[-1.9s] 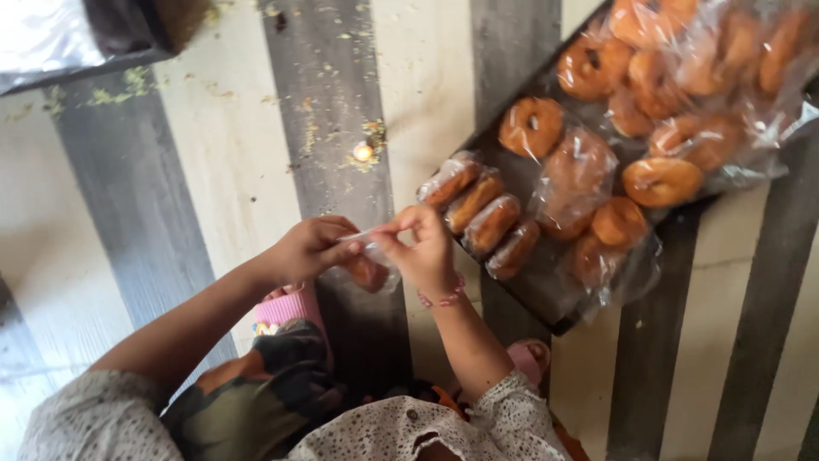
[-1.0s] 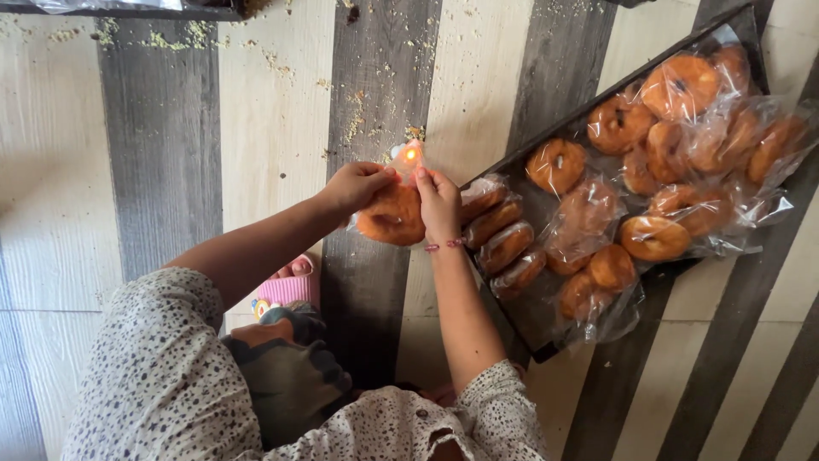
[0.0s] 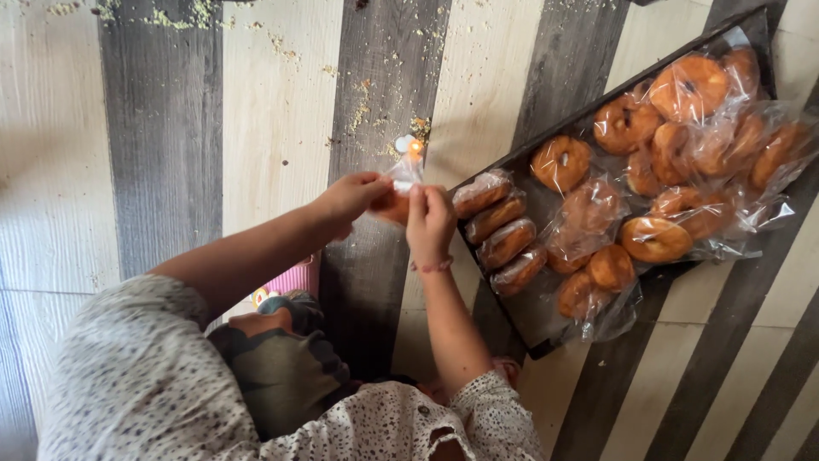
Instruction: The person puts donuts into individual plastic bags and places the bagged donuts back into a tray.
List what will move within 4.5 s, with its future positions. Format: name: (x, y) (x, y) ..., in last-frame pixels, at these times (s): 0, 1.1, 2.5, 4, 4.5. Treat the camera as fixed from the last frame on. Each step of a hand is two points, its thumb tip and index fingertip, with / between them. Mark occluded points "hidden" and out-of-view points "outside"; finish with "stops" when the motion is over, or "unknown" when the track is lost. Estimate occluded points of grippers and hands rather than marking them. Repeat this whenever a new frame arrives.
donut in clear plastic bag: (394, 202) (510, 295) (531, 298) stops
donut in clear plastic bag: (568, 254) (568, 254) (568, 254) (559, 263) (638, 305)
left hand: (389, 180)/(393, 192) (482, 260)/(478, 268) (483, 302)/(487, 295) (483, 304)/(488, 301) (487, 301)/(492, 300)
right hand: (417, 186)/(418, 195) (526, 346)/(566, 308) (545, 277)/(549, 271) (547, 264)/(574, 233) (613, 318)/(646, 301)

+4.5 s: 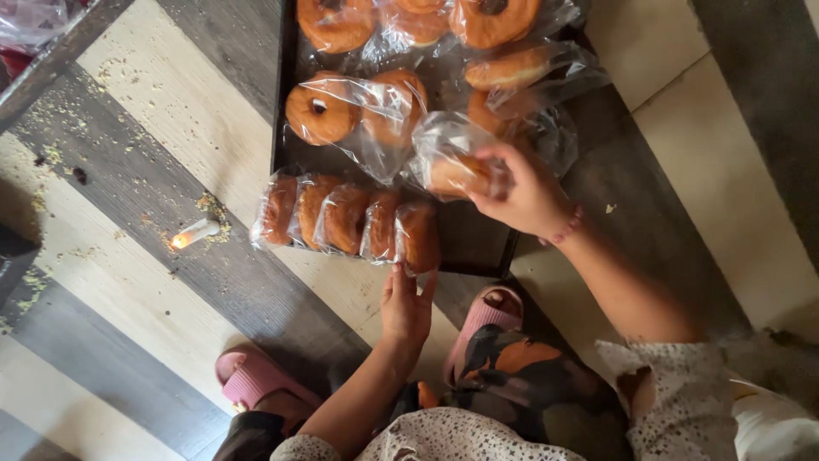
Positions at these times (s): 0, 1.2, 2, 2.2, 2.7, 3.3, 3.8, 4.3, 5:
donut in clear plastic bag: (461, 173) (383, 358) (196, 379) (173, 380) (205, 372) (230, 310) (242, 286) (239, 282) (234, 278)
left hand: (395, 268)/(404, 259) (379, 401)/(387, 383) (193, 417)/(205, 396) (149, 414)/(134, 394) (219, 346)/(224, 336) (216, 290)/(233, 294) (216, 260)/(237, 260) (209, 260)/(228, 263) (210, 275)/(229, 275)
right hand: (473, 197)/(479, 155) (421, 379)/(403, 342) (216, 420)/(196, 380) (216, 378)/(215, 368) (195, 379)/(191, 372) (218, 258)/(229, 241) (238, 247)/(242, 241) (234, 241)/(250, 234) (238, 260)/(252, 254)

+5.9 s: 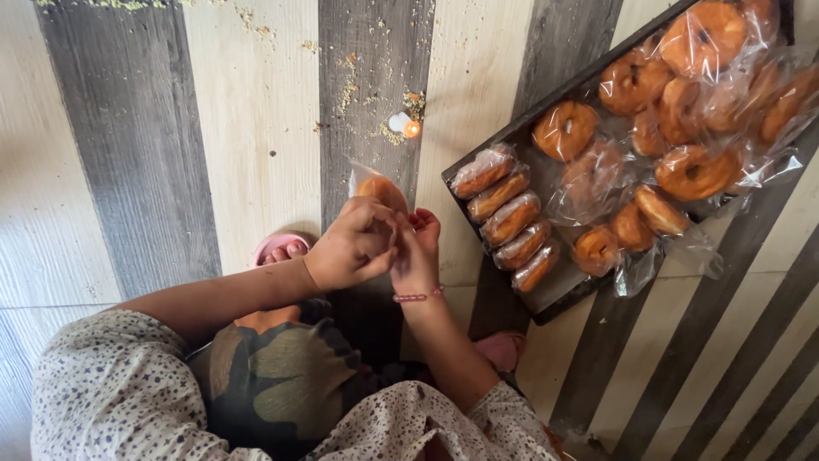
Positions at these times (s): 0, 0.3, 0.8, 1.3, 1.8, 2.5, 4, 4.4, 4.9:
donut in clear plastic bag: (381, 205) (425, 213) (495, 261) (564, 302) (562, 277) stops
donut in clear plastic bag: (596, 250) (596, 250) (596, 250) (596, 250) (596, 250) (596, 266) (486, 327) (467, 336) (481, 334)
left hand: (392, 254)/(383, 250) (413, 269)/(402, 261) (446, 322)/(455, 314) (404, 270)/(426, 244) (414, 268)/(438, 242) (437, 269)/(462, 257) (466, 346)/(492, 342) (473, 392)/(466, 381) (472, 379)/(483, 383)
right hand: (404, 216)/(416, 210) (474, 230)/(438, 194) (483, 284)/(506, 234) (551, 305)/(589, 296) (512, 289)/(553, 259) (635, 298)/(638, 299) (516, 354)/(534, 363) (480, 373)/(497, 355) (490, 378)/(480, 361)

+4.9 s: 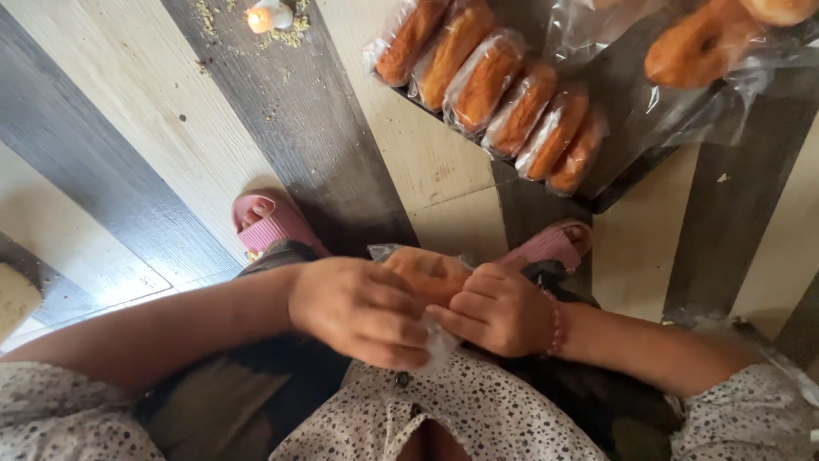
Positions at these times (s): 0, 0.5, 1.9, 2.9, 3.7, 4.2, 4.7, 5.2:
donut in clear plastic bag: (426, 278) (417, 274) (358, 194) (345, 105) (348, 101) (295, 123) (257, 83) (464, 188)
left hand: (398, 343)/(413, 345) (427, 260)/(417, 254) (322, 128)/(343, 146) (311, 47)/(319, 53) (312, 44)/(324, 48) (274, 120)/(286, 123) (267, 182)/(256, 187) (448, 177)/(442, 191)
right hand: (456, 324)/(433, 310) (433, 299)/(444, 306) (369, 52)/(379, 41) (352, 37)/(378, 15) (354, 32)/(382, 14) (316, 128)/(345, 95) (314, 112)/(343, 54) (512, 249)/(559, 191)

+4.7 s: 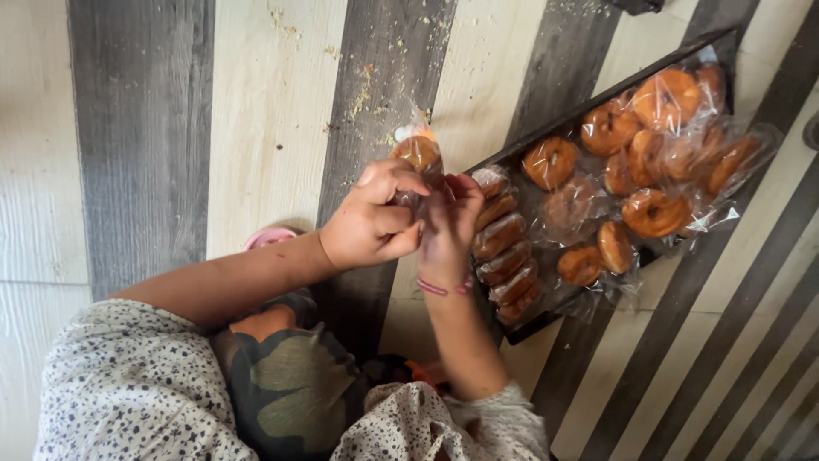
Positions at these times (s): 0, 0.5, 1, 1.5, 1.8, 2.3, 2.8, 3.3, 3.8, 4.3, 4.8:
donut in clear plastic bag: (416, 166) (508, 285) (565, 331) (511, 315) (519, 313) (522, 314) (525, 315) stops
donut in clear plastic bag: (581, 265) (581, 265) (581, 265) (581, 265) (562, 258) (602, 327) (587, 327) (565, 378) (412, 262) (399, 205) (391, 195)
left hand: (422, 227)/(405, 226) (502, 272)/(489, 279) (583, 327)/(575, 322) (525, 321)/(520, 313) (527, 317)/(533, 306) (574, 338)/(597, 302) (567, 305)/(553, 311) (575, 412)/(581, 406) (417, 274)/(421, 267) (396, 215)/(406, 190) (400, 165)/(399, 172)
right hand: (439, 199)/(461, 178) (504, 333)/(553, 302) (547, 357)/(567, 334) (574, 312)/(592, 309) (565, 294)/(557, 303) (617, 346)/(609, 348) (631, 366)/(647, 326) (563, 346)/(552, 346) (407, 279)/(411, 260) (417, 198)/(412, 189) (411, 176)/(408, 174)

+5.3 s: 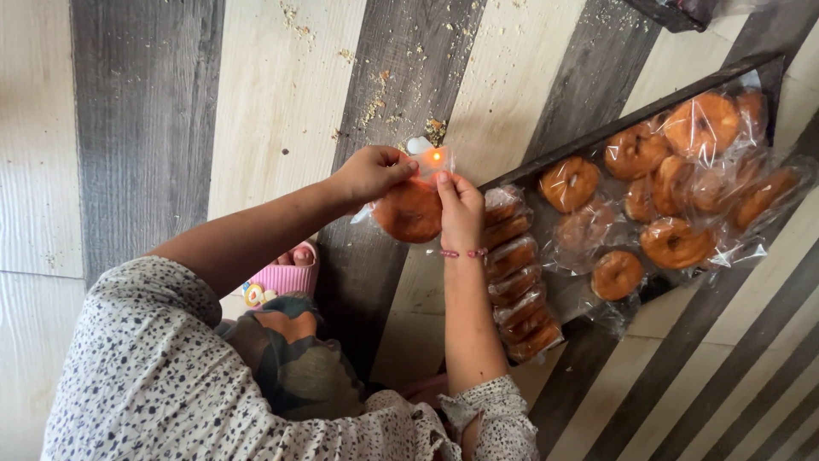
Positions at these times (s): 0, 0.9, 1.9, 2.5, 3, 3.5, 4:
donut in clear plastic bag: (411, 209) (410, 208) (544, 263) (591, 386) (559, 351) (550, 344) (537, 345)
left hand: (415, 166)/(412, 176) (410, 182)/(410, 189) (532, 302)/(519, 295) (545, 359)/(571, 342) (525, 346)/(519, 324) (558, 326)/(565, 308) (545, 349)/(535, 336)
right hand: (444, 174)/(434, 176) (437, 188)/(432, 190) (597, 280)/(592, 246) (577, 387)/(607, 385) (539, 351)/(572, 340) (529, 340)/(564, 326) (616, 330)/(625, 317)

